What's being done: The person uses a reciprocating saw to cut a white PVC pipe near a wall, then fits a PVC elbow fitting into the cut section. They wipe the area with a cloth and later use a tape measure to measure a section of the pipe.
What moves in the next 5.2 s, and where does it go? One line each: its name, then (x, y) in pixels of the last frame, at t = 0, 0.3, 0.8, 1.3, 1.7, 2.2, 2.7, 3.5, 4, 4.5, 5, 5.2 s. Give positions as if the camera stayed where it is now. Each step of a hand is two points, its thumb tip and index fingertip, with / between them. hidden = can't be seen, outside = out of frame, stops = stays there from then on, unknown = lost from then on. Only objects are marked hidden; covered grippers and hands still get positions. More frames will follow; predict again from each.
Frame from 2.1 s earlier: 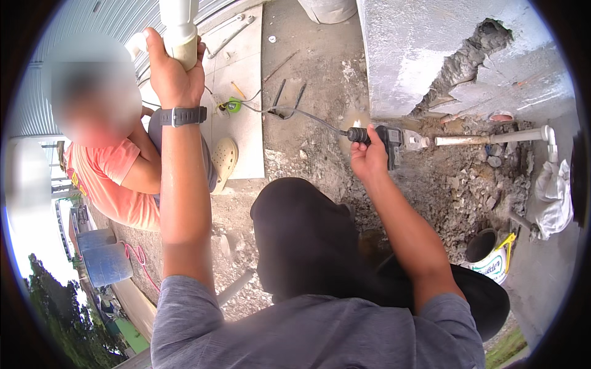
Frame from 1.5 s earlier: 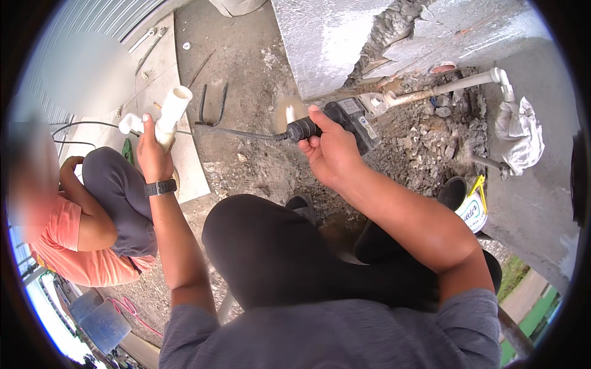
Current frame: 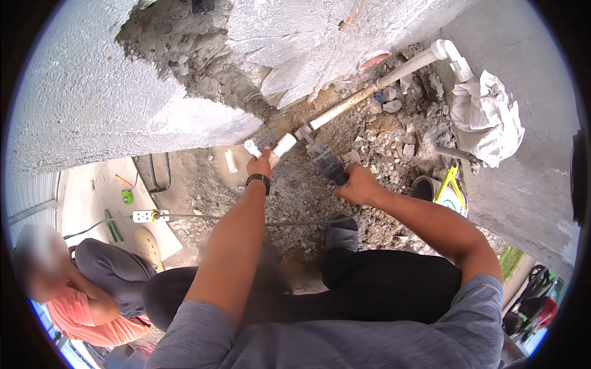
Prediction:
left hand: (268, 147)/(265, 157) (269, 146)/(267, 153) (274, 143)/(271, 150) (271, 139)/(269, 150) (278, 147)/(272, 147) (278, 145)/(269, 144) stops
right hand: (340, 191)/(351, 182) (345, 189)/(356, 179) (345, 190)/(356, 183) (346, 192)/(355, 184) (346, 194)/(355, 185) (342, 196)/(351, 191) (342, 189)/(354, 185) (339, 195)/(350, 195) stops

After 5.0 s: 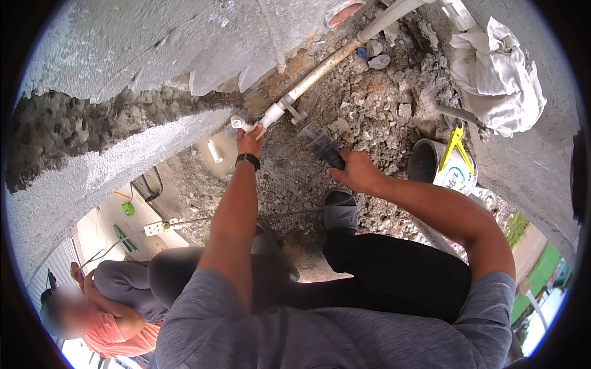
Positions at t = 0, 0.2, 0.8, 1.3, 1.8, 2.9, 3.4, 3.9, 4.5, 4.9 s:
black corded pipe welding tool: (318, 142) (316, 140) (318, 143) (312, 135) (319, 144) (320, 144) (305, 129) (322, 144) (310, 131) (317, 136)
right hand: (332, 173)/(344, 167) (331, 173)/(344, 167) (331, 173)/(343, 169) (327, 165)/(338, 165) (335, 173)/(342, 168) (341, 174)/(343, 171) (330, 160)/(342, 174) (342, 173)/(345, 169) (330, 171)/(344, 172) (338, 177)/(348, 172)

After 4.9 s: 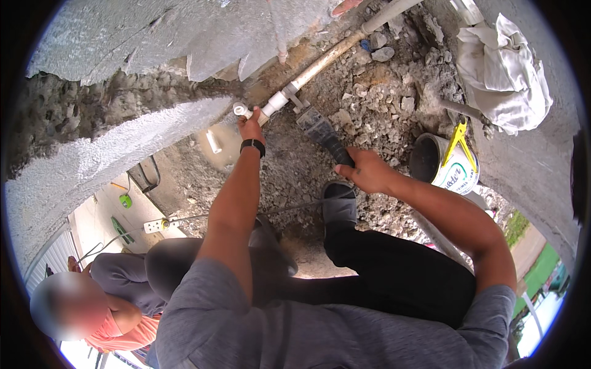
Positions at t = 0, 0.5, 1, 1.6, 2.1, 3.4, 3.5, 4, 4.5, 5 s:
left hand: (256, 107)/(249, 113) (255, 107)/(248, 112) (265, 111)/(256, 115) (268, 120)/(264, 118) (270, 120)/(262, 119) (270, 118)/(262, 117) stops
right hand: (339, 169)/(349, 164) (341, 172)/(347, 162) (342, 173)/(350, 160) (330, 159)/(344, 161) (338, 158)/(342, 154) (331, 154)/(344, 150) stops

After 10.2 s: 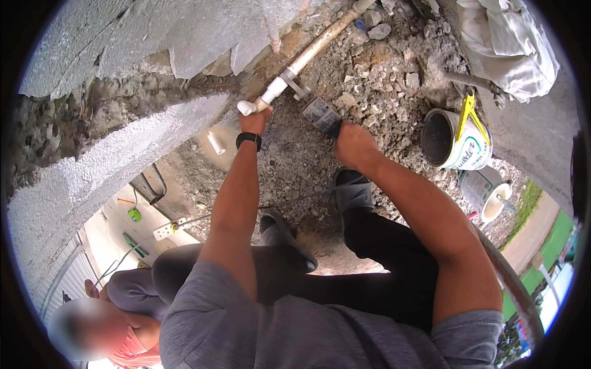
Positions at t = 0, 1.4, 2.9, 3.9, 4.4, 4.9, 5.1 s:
white pipe elbow fitting assembly: (264, 100) (266, 98) (265, 98) (265, 101) (264, 107) stops
black corded pipe welding tool: (322, 116) (324, 115) (326, 119) (325, 118) (320, 122) (320, 129) (323, 127)
left hand: (273, 107)/(257, 99) (271, 108)/(259, 100) (265, 110)/(257, 103) (266, 114)/(255, 109) (265, 121)/(255, 114) stops
right hand: (342, 146)/(349, 134) (336, 142)/(347, 134) (343, 143)/(348, 140) (341, 146)/(348, 136) (339, 146)/(345, 139) (329, 147)/(348, 144) (333, 145)/(352, 138)

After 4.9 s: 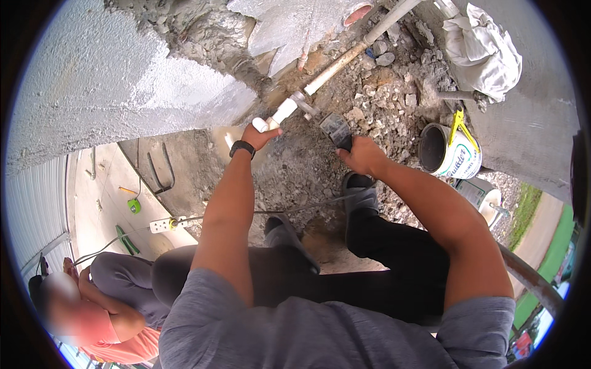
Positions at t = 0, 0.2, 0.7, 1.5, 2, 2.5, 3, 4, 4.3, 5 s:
white pipe elbow fitting assembly: (276, 119) (279, 117) (266, 123) (259, 130) (404, 160) (362, 86) (316, 80) (281, 117) (287, 116) (289, 114)
black corded pipe welding tool: (336, 129) (341, 126) (329, 130) (327, 137) (234, 168) (174, 175) (153, 184) (153, 184) (153, 184) hidden
left hand: (281, 133)/(268, 124) (284, 131)/(271, 121) (266, 132)/(255, 118) (268, 140)/(253, 133) (396, 190)/(376, 157) (372, 115)/(353, 98) (321, 101)/(298, 82) (283, 114)/(276, 121) (285, 113)/(280, 119) (286, 113)/(282, 118)
right hand: (340, 151)/(356, 151) (344, 148)/(360, 145) (330, 154)/(349, 156) (335, 160)/(355, 167) (252, 187)/(253, 175) (201, 206)/(200, 198) (237, 228)/(221, 215) (338, 83)/(334, 80) (331, 83)/(327, 83) (326, 78)/(325, 80)

